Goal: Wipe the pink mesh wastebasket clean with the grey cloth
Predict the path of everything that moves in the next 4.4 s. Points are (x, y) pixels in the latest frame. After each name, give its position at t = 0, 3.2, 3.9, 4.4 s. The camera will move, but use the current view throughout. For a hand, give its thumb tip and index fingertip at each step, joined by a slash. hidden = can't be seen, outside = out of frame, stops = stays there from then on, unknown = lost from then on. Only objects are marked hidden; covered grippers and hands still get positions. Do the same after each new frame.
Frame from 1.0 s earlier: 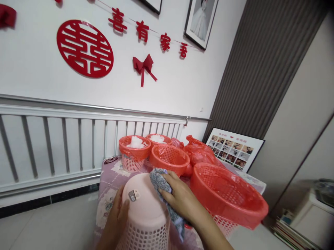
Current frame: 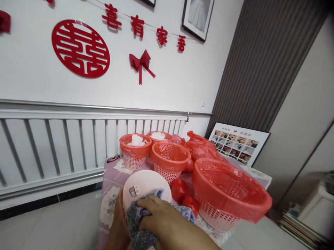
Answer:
pink mesh wastebasket: (147, 198) (150, 194) (148, 213) (143, 209)
grey cloth: (140, 221) (111, 201) (177, 191) hidden
left hand: (131, 202)/(123, 187) (131, 196)/(127, 186) (142, 179)/(138, 164) (150, 182)/(147, 171)
right hand: (149, 241)/(135, 236) (117, 205)/(115, 195) (177, 183)/(177, 174) unknown

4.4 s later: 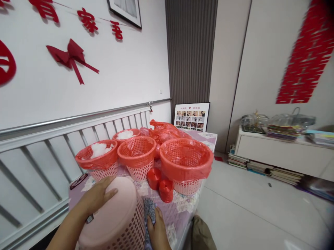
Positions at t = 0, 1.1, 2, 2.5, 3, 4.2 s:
pink mesh wastebasket: (115, 221) (115, 227) (115, 229) (115, 228) hidden (110, 225)
grey cloth: hidden (152, 230) hidden hidden (150, 249) (149, 221)

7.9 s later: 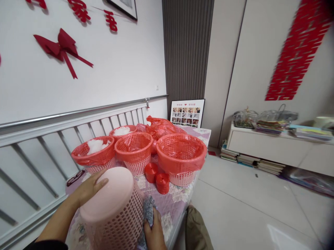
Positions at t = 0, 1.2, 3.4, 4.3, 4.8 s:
grey cloth: (148, 211) (139, 191) (147, 210) (147, 209) (130, 197)
right hand: (146, 219)/(149, 206) (138, 198)/(140, 182) (146, 220)/(146, 204) (145, 219)/(145, 205) (128, 212)/(128, 192)

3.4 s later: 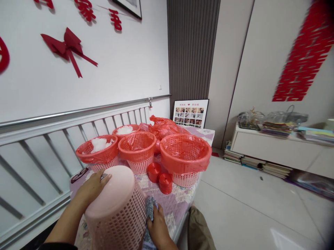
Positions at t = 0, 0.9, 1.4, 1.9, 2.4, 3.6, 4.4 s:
grey cloth: (150, 210) (150, 208) (134, 196) (148, 215) (133, 219) (148, 230) (149, 209)
right hand: (149, 220)/(149, 203) (148, 218)/(149, 204) (133, 211)/(133, 191) (146, 224)/(148, 208) (134, 242)/(129, 218) (149, 241)/(146, 226) (148, 207)/(146, 195)

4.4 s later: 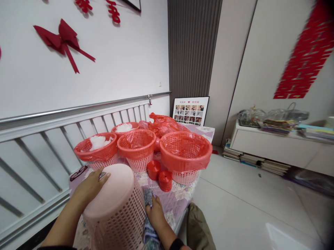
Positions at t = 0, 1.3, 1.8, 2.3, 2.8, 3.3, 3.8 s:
pink mesh wastebasket: (116, 208) (115, 206) (116, 207) (113, 208) (117, 208) (109, 210) (112, 211)
grey cloth: (149, 207) (142, 188) (149, 207) (135, 190) (150, 213) (134, 193) (150, 211)
right hand: (148, 205)/(145, 193) (140, 192)/(138, 177) (148, 210)/(146, 195) (134, 203)/(136, 184) (148, 222)/(150, 207) (132, 206)/(134, 186) (149, 216)/(147, 202)

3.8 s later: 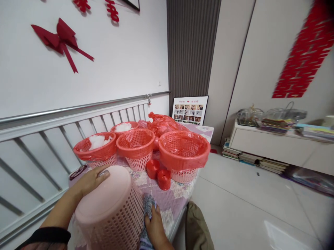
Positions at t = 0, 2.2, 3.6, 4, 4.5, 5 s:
grey cloth: (148, 210) hidden (140, 197) (145, 211) (136, 211) (135, 210)

